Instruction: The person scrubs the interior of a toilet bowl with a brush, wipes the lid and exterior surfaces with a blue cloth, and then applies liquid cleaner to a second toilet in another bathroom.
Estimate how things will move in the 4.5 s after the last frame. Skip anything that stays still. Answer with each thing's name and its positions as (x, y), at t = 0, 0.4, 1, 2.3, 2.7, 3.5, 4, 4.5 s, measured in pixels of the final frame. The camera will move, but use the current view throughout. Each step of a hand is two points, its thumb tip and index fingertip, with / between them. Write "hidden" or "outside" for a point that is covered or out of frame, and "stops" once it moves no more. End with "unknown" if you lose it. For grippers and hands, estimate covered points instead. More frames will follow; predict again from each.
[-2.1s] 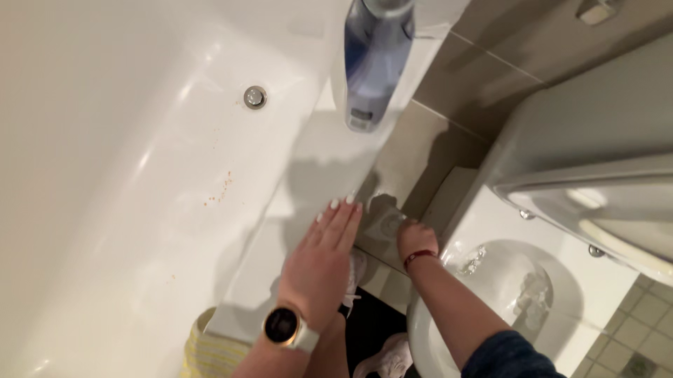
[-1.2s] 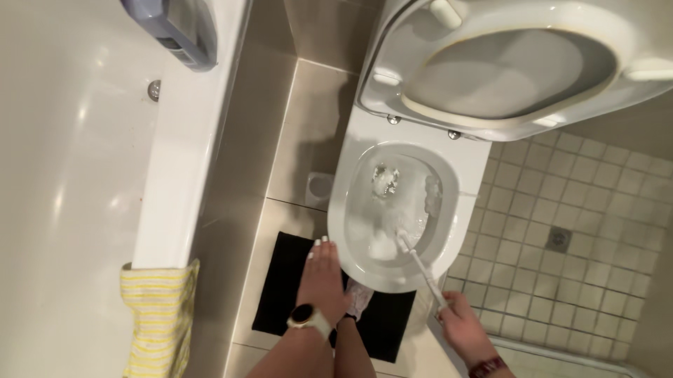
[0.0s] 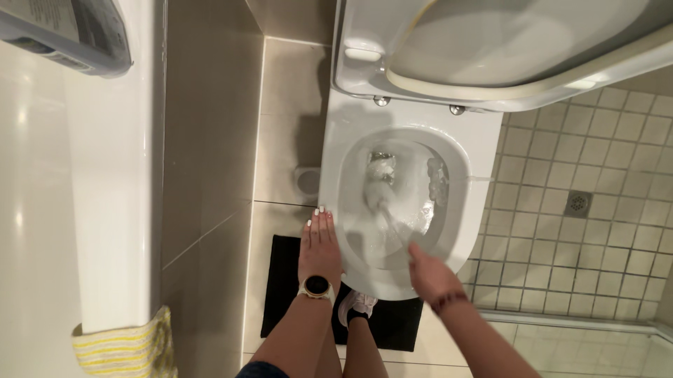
white toilet brush: (390, 218) (364, 239) (417, 265) (389, 194) (377, 193) (390, 196) (392, 203) (394, 182)
left hand: (337, 253)/(326, 211) (342, 269)/(325, 213) (342, 272)/(324, 213) (342, 273)/(325, 214) (342, 270)/(325, 213) stops
right hand: (412, 263)/(415, 257) (384, 290)/(380, 265) (459, 305)/(441, 285) (409, 213)/(409, 212) (383, 215)/(385, 210) (402, 229)/(400, 223) (412, 242)/(408, 227) (411, 204)/(408, 197)

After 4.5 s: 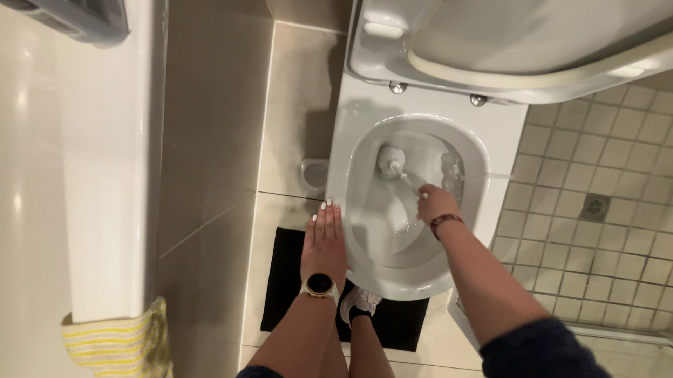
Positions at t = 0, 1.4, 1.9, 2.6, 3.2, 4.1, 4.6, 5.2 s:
white toilet brush: (405, 176) (399, 174) (403, 178) (404, 179) (405, 197) (435, 217) (378, 240) (396, 261)
left hand: (347, 263)/(333, 206) (337, 246)/(333, 204) (347, 253)/(334, 202) (348, 265)/(333, 207) (346, 263)/(332, 206) (344, 260)/(332, 207) (348, 266)/(333, 207) (349, 264)/(334, 207)
right hand: (422, 200)/(419, 192) (411, 191)/(402, 194) (416, 210)/(415, 197) (422, 205)/(417, 198) (435, 231)/(427, 224) (484, 269)/(467, 240) (407, 276)/(399, 255) (439, 289)/(429, 280)

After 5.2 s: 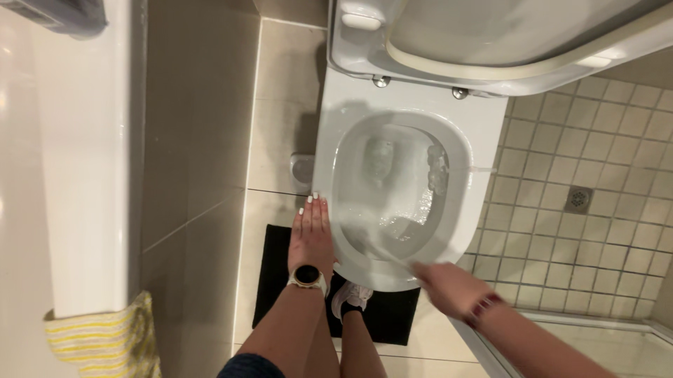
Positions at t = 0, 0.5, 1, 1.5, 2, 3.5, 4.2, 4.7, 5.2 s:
white toilet brush: (383, 252) (412, 250) (386, 228) (426, 178) (393, 173) (387, 167) (387, 167) (404, 163) (382, 153)
right hand: (424, 278)/(415, 270) (465, 254)/(447, 252) (423, 244)/(407, 231) (442, 208)/(437, 196) (416, 211)/(407, 194) (402, 192)/(403, 182) (399, 194)/(399, 180) (428, 190)/(420, 180) (411, 171)/(410, 175)

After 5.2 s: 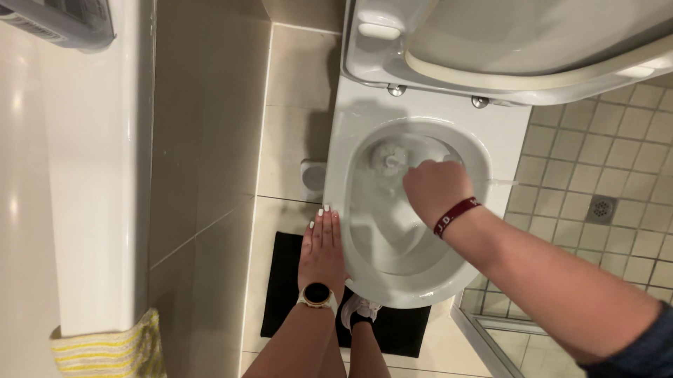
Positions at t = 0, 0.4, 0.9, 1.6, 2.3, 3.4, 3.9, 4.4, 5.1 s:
white toilet brush: (397, 164) (430, 162) (382, 243) (430, 248) (424, 264) (397, 238) (449, 189) (437, 189) (388, 238)
right hand: (427, 183)/(426, 186) (482, 177)/(461, 169) (418, 298)/(412, 274) (475, 315)/(462, 281) (464, 265)/(456, 265) (432, 252)/(410, 239) (468, 230)/(463, 215) (441, 219)/(438, 212) (414, 260)/(406, 249)

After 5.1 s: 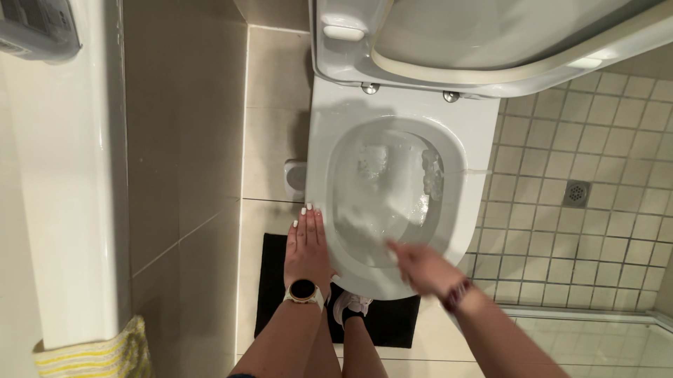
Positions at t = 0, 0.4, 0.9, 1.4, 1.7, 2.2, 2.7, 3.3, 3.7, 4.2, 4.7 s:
white toilet brush: (372, 235) (379, 259) (440, 211) (424, 257) (445, 228) (447, 202) (464, 220) (466, 198) (391, 261) (425, 245) (380, 196)
left hand: (337, 276)/(315, 212) (337, 273)/(315, 212) (335, 262)/(315, 209) (337, 270)/(316, 212) (337, 272)/(316, 211) (337, 273)/(316, 212) (337, 271)/(316, 212) (333, 265)/(316, 212) (336, 270)/(316, 210) stops
right hand: (398, 254)/(391, 244) (416, 276)/(401, 260) (476, 241)/(473, 242) (470, 288)/(462, 273) (514, 261)/(485, 235) (526, 241)/(485, 210) (558, 266)/(509, 233) (555, 246)/(512, 216) (441, 278)/(423, 265) (465, 239)/(456, 244) (401, 226)/(392, 213)

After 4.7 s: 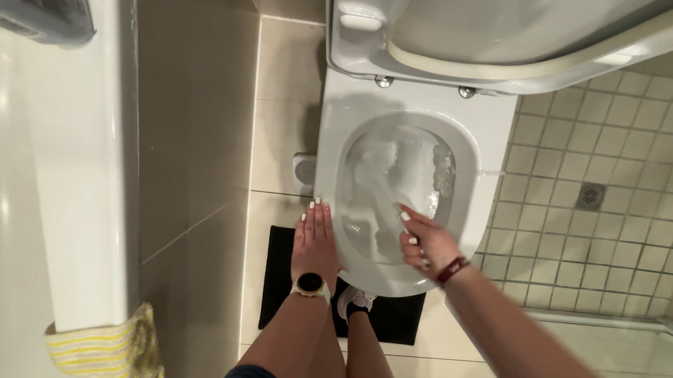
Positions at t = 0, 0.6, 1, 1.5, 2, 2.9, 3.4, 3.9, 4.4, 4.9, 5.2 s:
white toilet brush: (387, 192) (392, 179) (392, 165) (394, 166) (390, 182) (390, 166) (391, 173) (371, 172) (393, 166) (393, 259) (437, 234)
right hand: (408, 223)/(399, 209) (409, 214)/(409, 196) (405, 184)/(404, 181) (403, 185)/(403, 179) (407, 218)/(405, 197) (395, 193)/(397, 179) (400, 190)/(393, 190) (369, 200)/(372, 193) (392, 195)/(391, 189) (442, 286)/(425, 267) (493, 259)/(468, 246)

